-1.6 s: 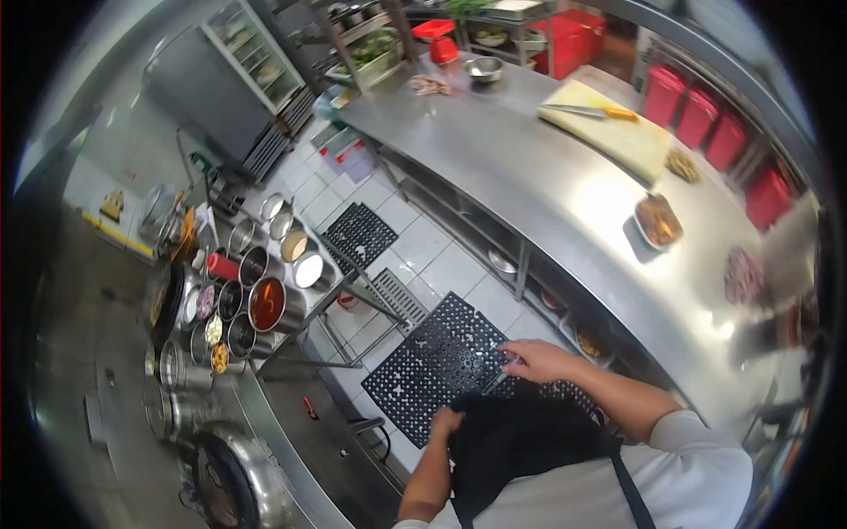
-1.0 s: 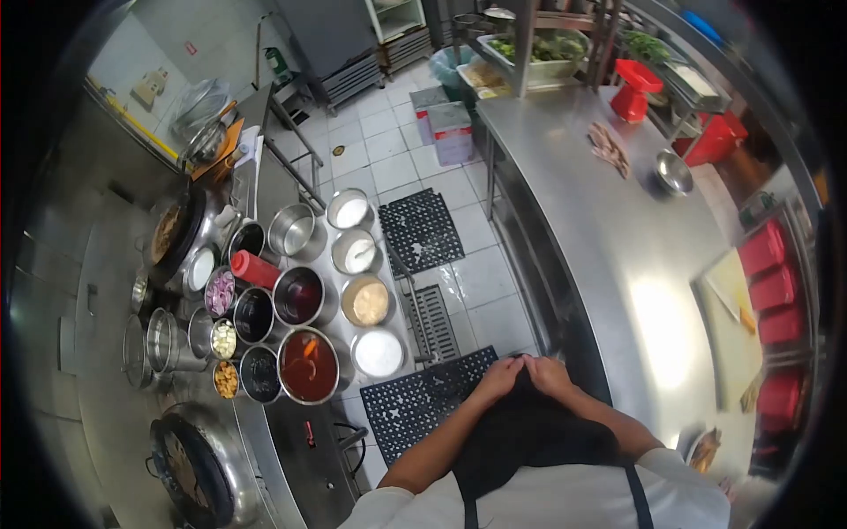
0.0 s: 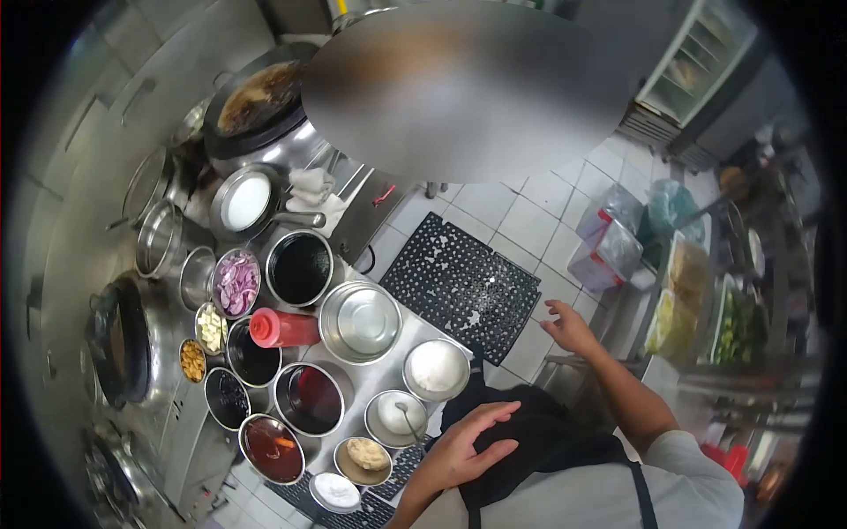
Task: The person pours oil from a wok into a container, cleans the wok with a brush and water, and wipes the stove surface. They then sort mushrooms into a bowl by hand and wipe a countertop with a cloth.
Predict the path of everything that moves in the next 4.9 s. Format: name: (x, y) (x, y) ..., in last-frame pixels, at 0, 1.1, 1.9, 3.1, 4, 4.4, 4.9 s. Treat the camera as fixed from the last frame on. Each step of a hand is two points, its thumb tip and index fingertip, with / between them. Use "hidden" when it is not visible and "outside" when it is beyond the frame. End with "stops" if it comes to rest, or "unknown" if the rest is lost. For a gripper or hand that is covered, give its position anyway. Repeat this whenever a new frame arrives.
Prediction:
folded grey-white cloth: (311, 185) (418, 250) (560, 465) outside outside outside outside
left hand: (513, 448)/(515, 406) (422, 247)/(399, 265) (575, 519)/(521, 468) outside outside outside outside
right hand: (540, 326)/(547, 304) (433, 212)/(384, 181) (404, 211)/(385, 192) outside outside outside (177, 515)/(187, 514)

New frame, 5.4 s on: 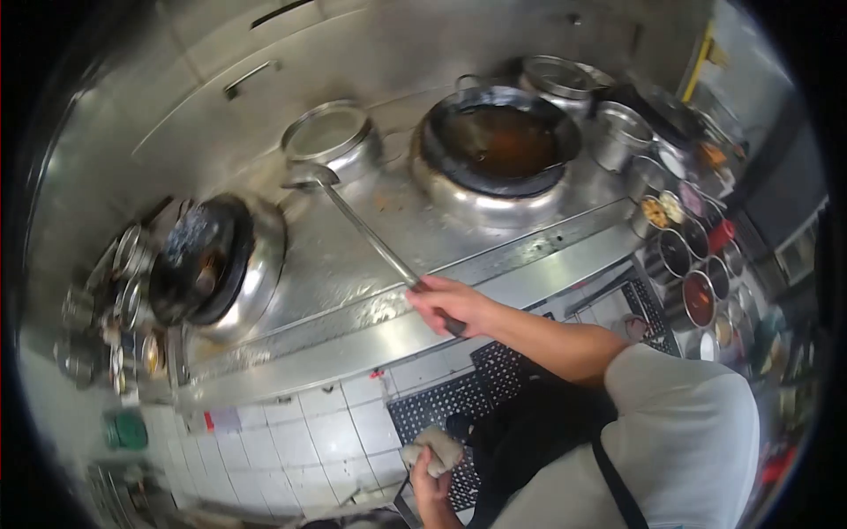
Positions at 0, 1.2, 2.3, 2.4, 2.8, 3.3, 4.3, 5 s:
folded grey-white cloth: (433, 451) (545, 186) (557, 165) (564, 155) (585, 133) (599, 114) (597, 109) (593, 103)
long steel ladle with wooden grip: (367, 234) (521, 86) (544, 64) (550, 58) (572, 51) (594, 48) (601, 52) (605, 49)
large black two-handled wok: (500, 138) (505, 140) (517, 117) (523, 109) (546, 95) (563, 82) (568, 77) (567, 70)
left hand: (423, 449)/(430, 436) (538, 168)/(542, 174) (555, 153)/(556, 154) (562, 145)/(563, 145) (583, 123)/(583, 124) (597, 106)/(597, 108) (596, 100)/(594, 104) (593, 96)/(590, 98)
right hand: (412, 299)/(413, 299) (578, 104)/(569, 96) (596, 79)/(593, 74) (602, 74)/(597, 69) (619, 68)/(608, 59) (632, 63)/(623, 56) (635, 66)/(628, 58) (638, 64)/(634, 62)

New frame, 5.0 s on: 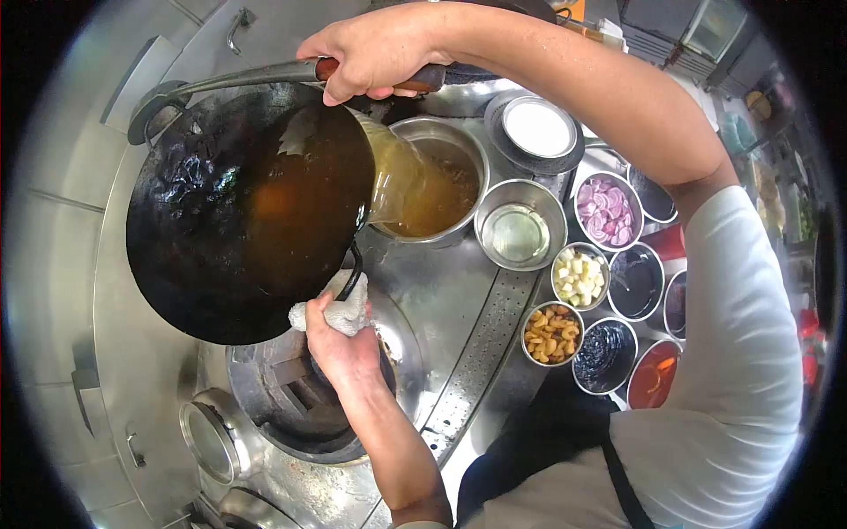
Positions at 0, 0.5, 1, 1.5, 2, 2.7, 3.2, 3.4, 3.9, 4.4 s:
folded grey-white cloth: (336, 308) (331, 311) (336, 317) (367, 322) (346, 432) (387, 480) (427, 521) outside outside outside
long steel ladle with wooden grip: (258, 75) (257, 61) (256, 46) (333, 29) (231, 130) (222, 281) (329, 503) (363, 511) (262, 482) (174, 510)
large black two-handled wok: (249, 213) (235, 211) (217, 212) (217, 164) (254, 305) (301, 379) (297, 366) stops
left hand: (321, 294)/(323, 283) (316, 295)/(318, 287) (328, 304)/(321, 291) (367, 312)/(313, 299) (331, 428)/(335, 412) (369, 477)/(374, 470) outside/(413, 510) outside outside outside
right hand: (335, 95)/(325, 84) (341, 90)/(322, 77) (352, 100)/(329, 79) (441, 187)/(419, 124) (331, 172)/(324, 139) (230, 230)/(235, 241) outside/(335, 488) outside/(392, 504) (365, 477)/(322, 475) (198, 512)/(187, 499)

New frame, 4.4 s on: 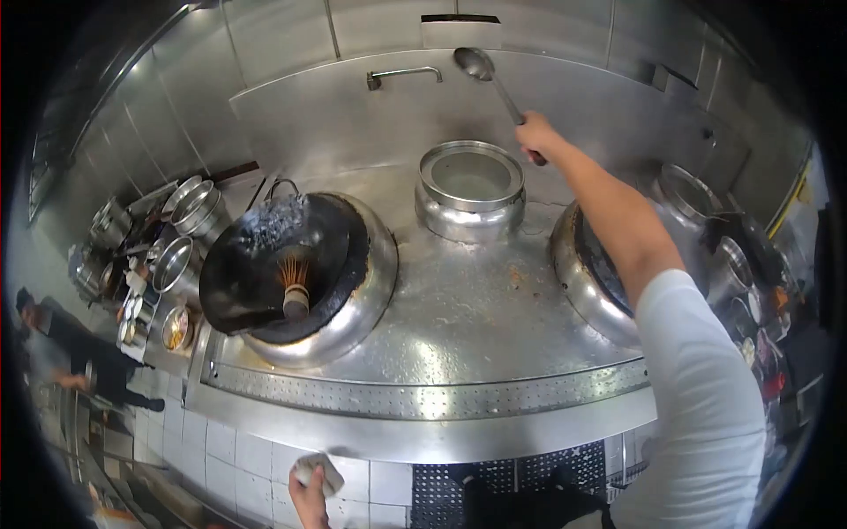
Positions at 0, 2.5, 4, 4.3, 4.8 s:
long steel ladle with wooden grip: (502, 95) hidden (760, 280) (753, 276) hidden

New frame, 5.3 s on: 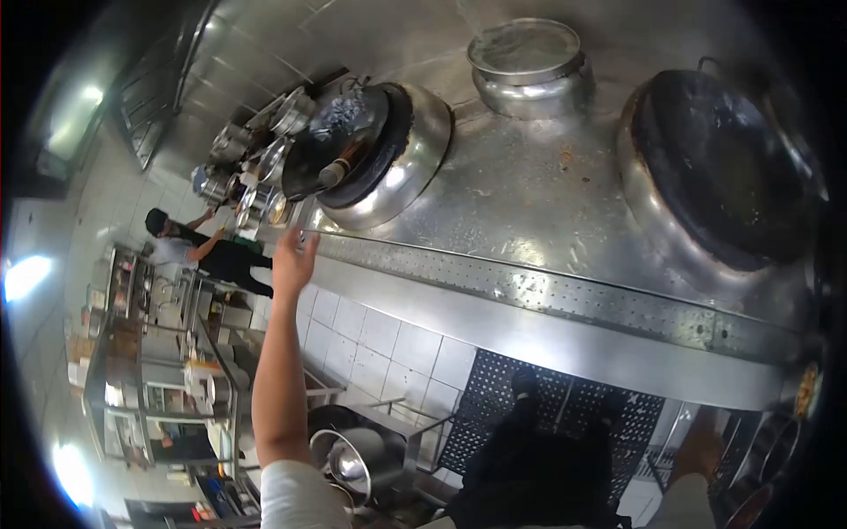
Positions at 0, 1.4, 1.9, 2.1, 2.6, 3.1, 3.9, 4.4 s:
bamboo wok brush: (343, 164) (795, 175) (679, 188) (684, 137) (735, 172) (726, 186) (804, 176) (756, 185)
left hand: (318, 239)/(303, 227) (773, 271)/(764, 263) (763, 263)/(754, 260) (769, 264)/(759, 259) (771, 264)/(759, 260) (770, 265)/(757, 258) (773, 268)/(761, 262) (771, 270)/(760, 267)

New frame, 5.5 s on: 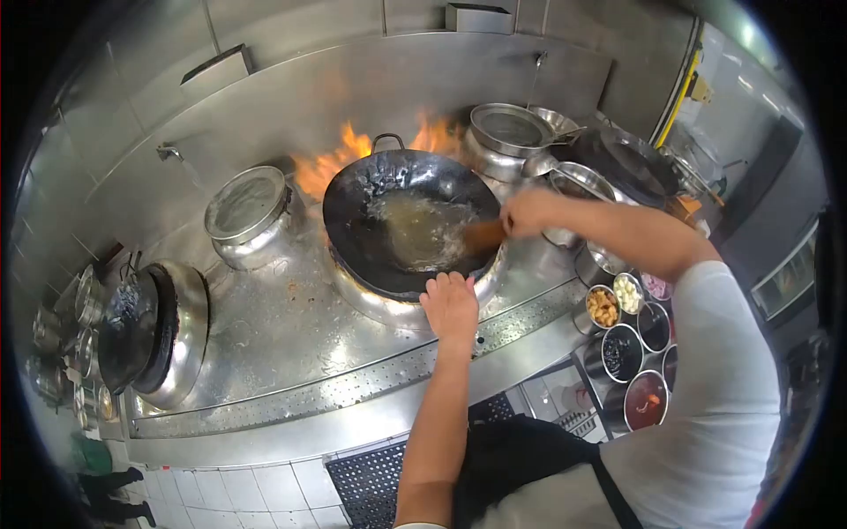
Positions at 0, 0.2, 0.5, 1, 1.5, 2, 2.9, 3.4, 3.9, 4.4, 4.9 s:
long steel ladle with wooden grip: (572, 181) (572, 181) (572, 181) (572, 181) (572, 181) (572, 181) (572, 181) (572, 181) (572, 181) (595, 190) (550, 132)
large black two-handled wok: (413, 222) (412, 222) (412, 225) (411, 226) (412, 238) (399, 231) (345, 166) (424, 237) (415, 226) stops
bamboo wok brush: (487, 233) (483, 170) (440, 187) (388, 221) (510, 146) (615, 180) (663, 246) (613, 176) (467, 205) (514, 224) (475, 242)
left hand: (470, 282)/(458, 286) (470, 282)/(456, 285) (476, 276)/(456, 282) (476, 283)/(458, 288) (477, 304)/(455, 313) (446, 285)/(416, 298) (313, 105)/(308, 129) (487, 288)/(466, 290) (497, 275)/(489, 262) (513, 283)/(488, 265) (483, 292)/(462, 282)
right hand: (521, 221)/(515, 217) (511, 183)/(508, 180) (466, 204)/(465, 205) (420, 240)/(410, 229) (538, 164)/(531, 148) (662, 233)/(655, 204) (692, 311)/(692, 283) (647, 227)/(635, 201) (514, 281)/(512, 238) (633, 228)/(632, 214) (546, 149)/(543, 153)

